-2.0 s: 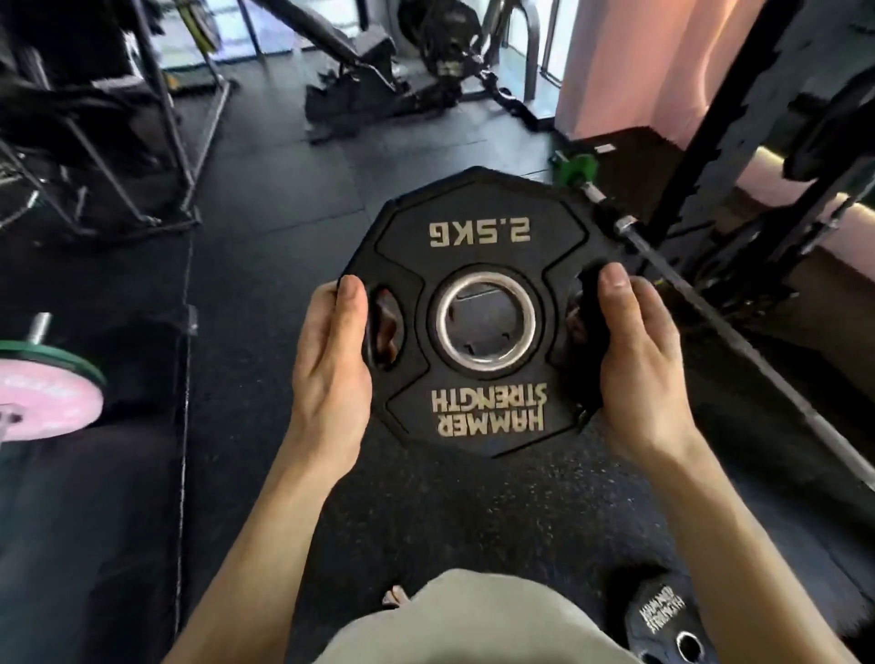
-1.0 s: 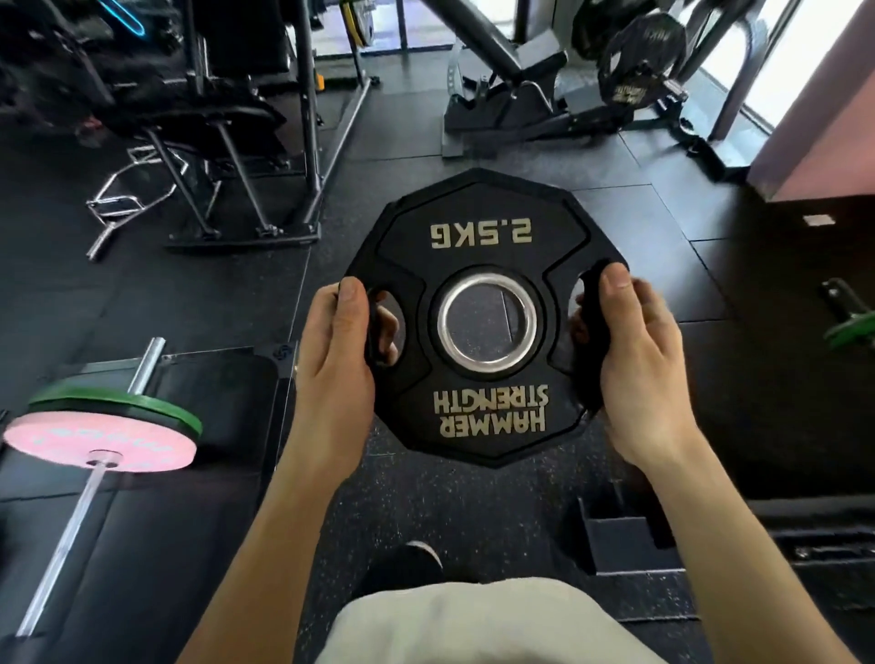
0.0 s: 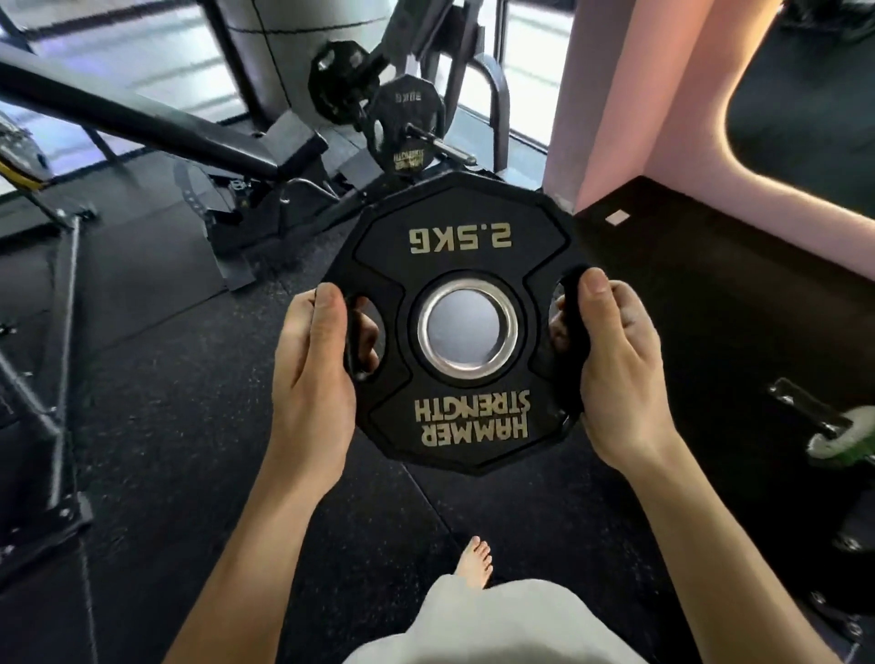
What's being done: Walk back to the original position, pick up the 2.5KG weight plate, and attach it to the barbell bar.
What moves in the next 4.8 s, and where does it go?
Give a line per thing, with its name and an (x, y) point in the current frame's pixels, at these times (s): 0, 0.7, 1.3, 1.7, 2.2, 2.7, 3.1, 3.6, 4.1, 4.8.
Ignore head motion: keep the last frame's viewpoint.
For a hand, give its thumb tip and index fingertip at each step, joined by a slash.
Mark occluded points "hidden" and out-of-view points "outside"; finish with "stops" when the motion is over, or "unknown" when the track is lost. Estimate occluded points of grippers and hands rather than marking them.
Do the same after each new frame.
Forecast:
small black 2.5KG weight plate: (466, 329) (534, 40) outside outside outside outside outside outside outside hidden
left hand: (338, 278)/(379, 287) (485, 9)/(494, 33) outside outside outside outside outside outside outside unknown
right hand: (591, 263)/(560, 295) (595, 12)/(582, 50) outside outside outside outside outside outside unknown

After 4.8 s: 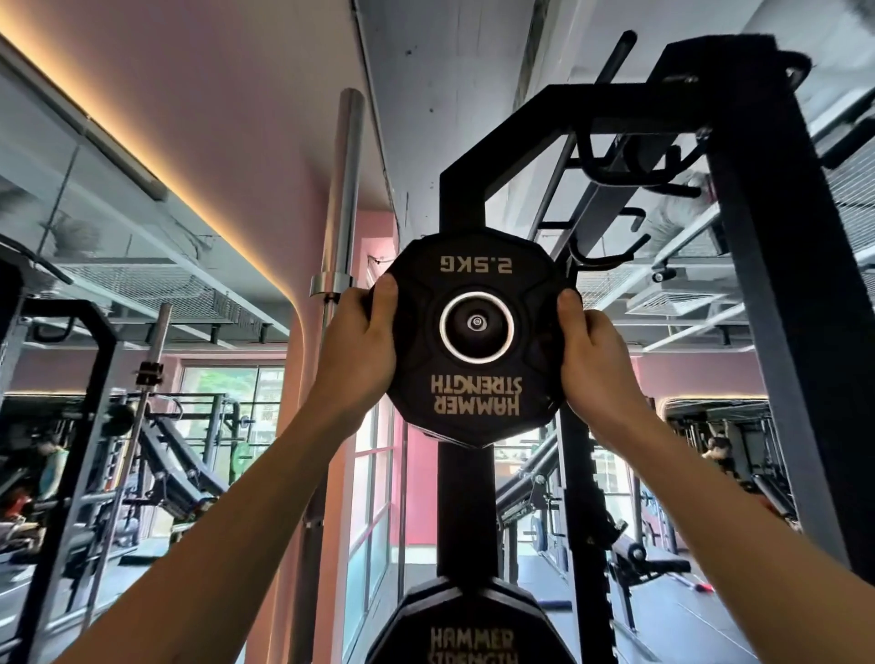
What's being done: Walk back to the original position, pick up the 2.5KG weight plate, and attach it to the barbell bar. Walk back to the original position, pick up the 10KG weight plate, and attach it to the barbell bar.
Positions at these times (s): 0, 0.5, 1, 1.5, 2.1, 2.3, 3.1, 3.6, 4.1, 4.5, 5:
left hand: (386, 272)/(397, 303) (394, 297)/(399, 309) (390, 459)/(389, 443) outside unknown
right hand: (569, 286)/(545, 322) (557, 299)/(538, 332) (582, 481)/(573, 485) outside unknown

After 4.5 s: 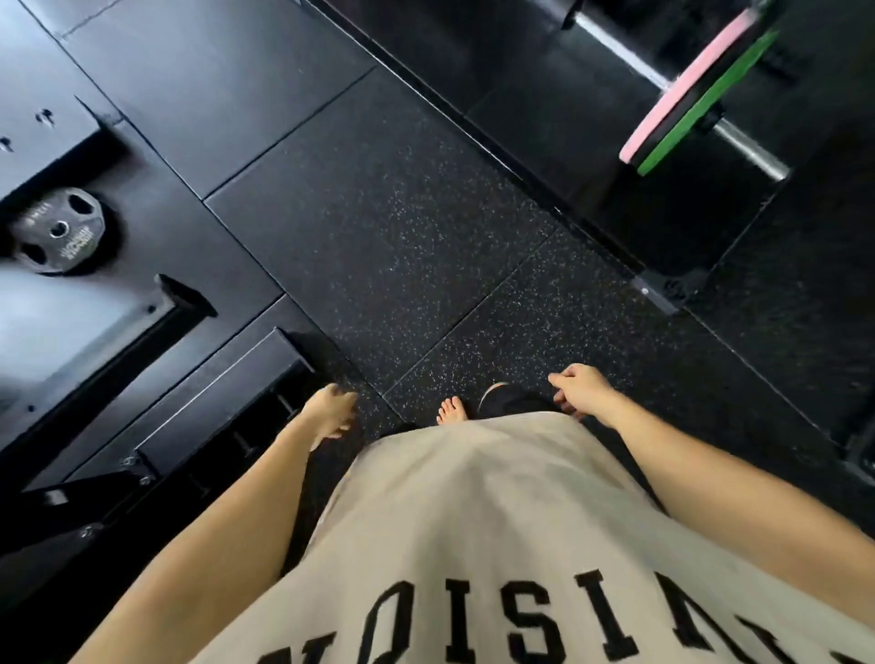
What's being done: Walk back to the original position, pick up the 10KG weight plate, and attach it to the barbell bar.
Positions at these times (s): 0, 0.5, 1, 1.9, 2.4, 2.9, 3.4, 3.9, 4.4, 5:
large black 10KG weight plate: (59, 230) (59, 230) (59, 230) (59, 230) (59, 230) (59, 230) (64, 232) (66, 231) (49, 219) outside

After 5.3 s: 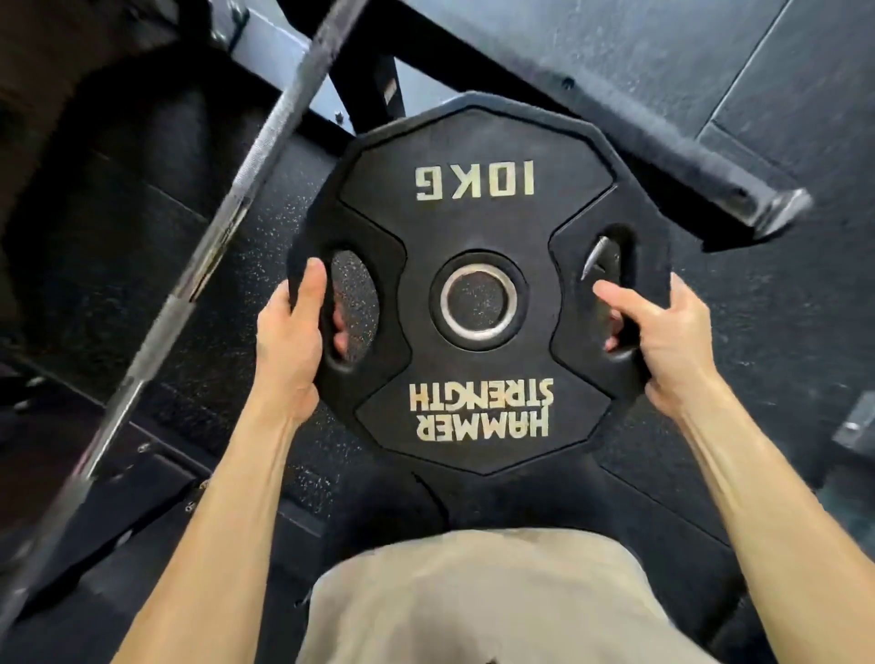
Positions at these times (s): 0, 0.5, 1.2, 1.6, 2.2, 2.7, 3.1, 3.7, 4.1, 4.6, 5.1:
large black 10KG weight plate: (479, 301) (350, 553) hidden outside outside outside outside outside outside outside outside
left hand: (311, 261)/(327, 296) outside unknown
right hand: (611, 282)/(628, 289) (772, 276)/(785, 373) unknown

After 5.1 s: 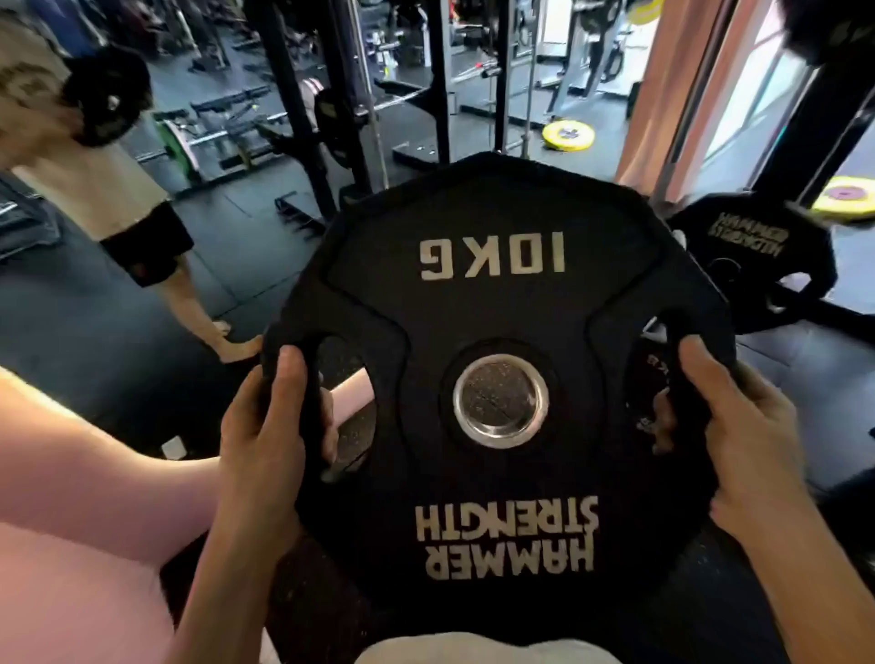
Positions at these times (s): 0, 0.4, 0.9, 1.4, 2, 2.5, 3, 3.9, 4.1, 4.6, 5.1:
large black 10KG weight plate: (500, 400) (521, 260) (630, 211) (622, 329) (618, 356) (655, 335) (677, 314) (703, 290) (702, 290) (694, 298) (704, 287)
left hand: (290, 342)/(323, 388) (412, 192)/(423, 238) (540, 161)/(554, 179) (571, 252)/(572, 273) (581, 288)/(583, 297) (617, 271)/(619, 282) (640, 254)/(639, 270) (665, 240)/(665, 237) (665, 241)/(664, 235) (694, 277)/(680, 278) (701, 266)/(688, 264)
right hand: (688, 341)/(669, 369) (741, 281)/(722, 324) (833, 231)/(817, 272) (771, 335)/(762, 354) (745, 361)/(734, 375) (768, 340)/(761, 357) (784, 316)/(779, 331) (798, 292)/(802, 301) (788, 292)/(805, 302) (745, 295)/(745, 311) (748, 281)/(749, 296)

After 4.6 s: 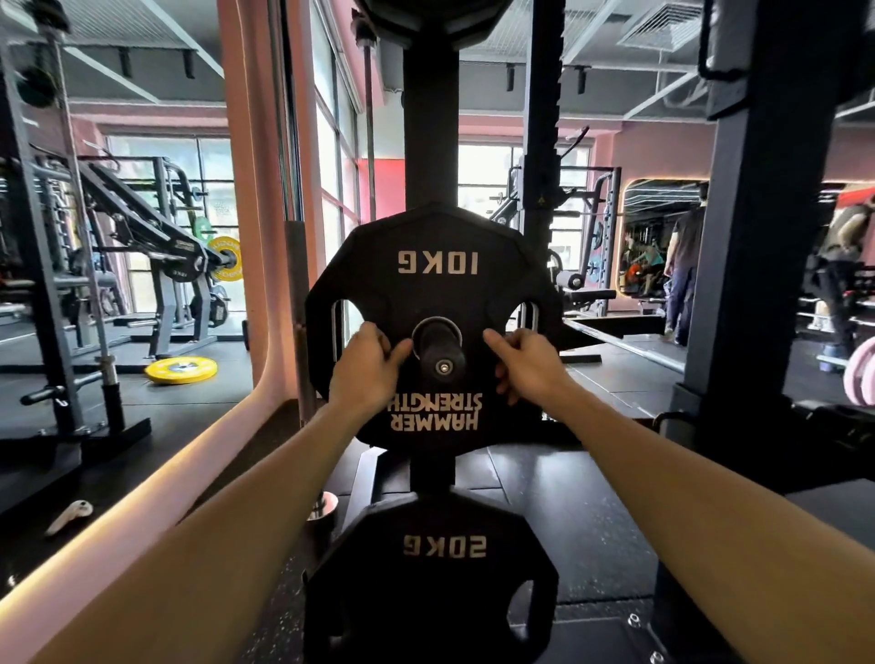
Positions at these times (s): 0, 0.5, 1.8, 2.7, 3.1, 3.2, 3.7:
large black 10KG weight plate: (437, 340) (434, 333) (438, 98) hidden hidden hidden hidden
left hand: (407, 339)/(387, 350) (402, 333)/(385, 334) outside outside outside outside outside
right hand: (485, 332)/(498, 354) (468, 328)/(482, 344) outside outside outside outside outside

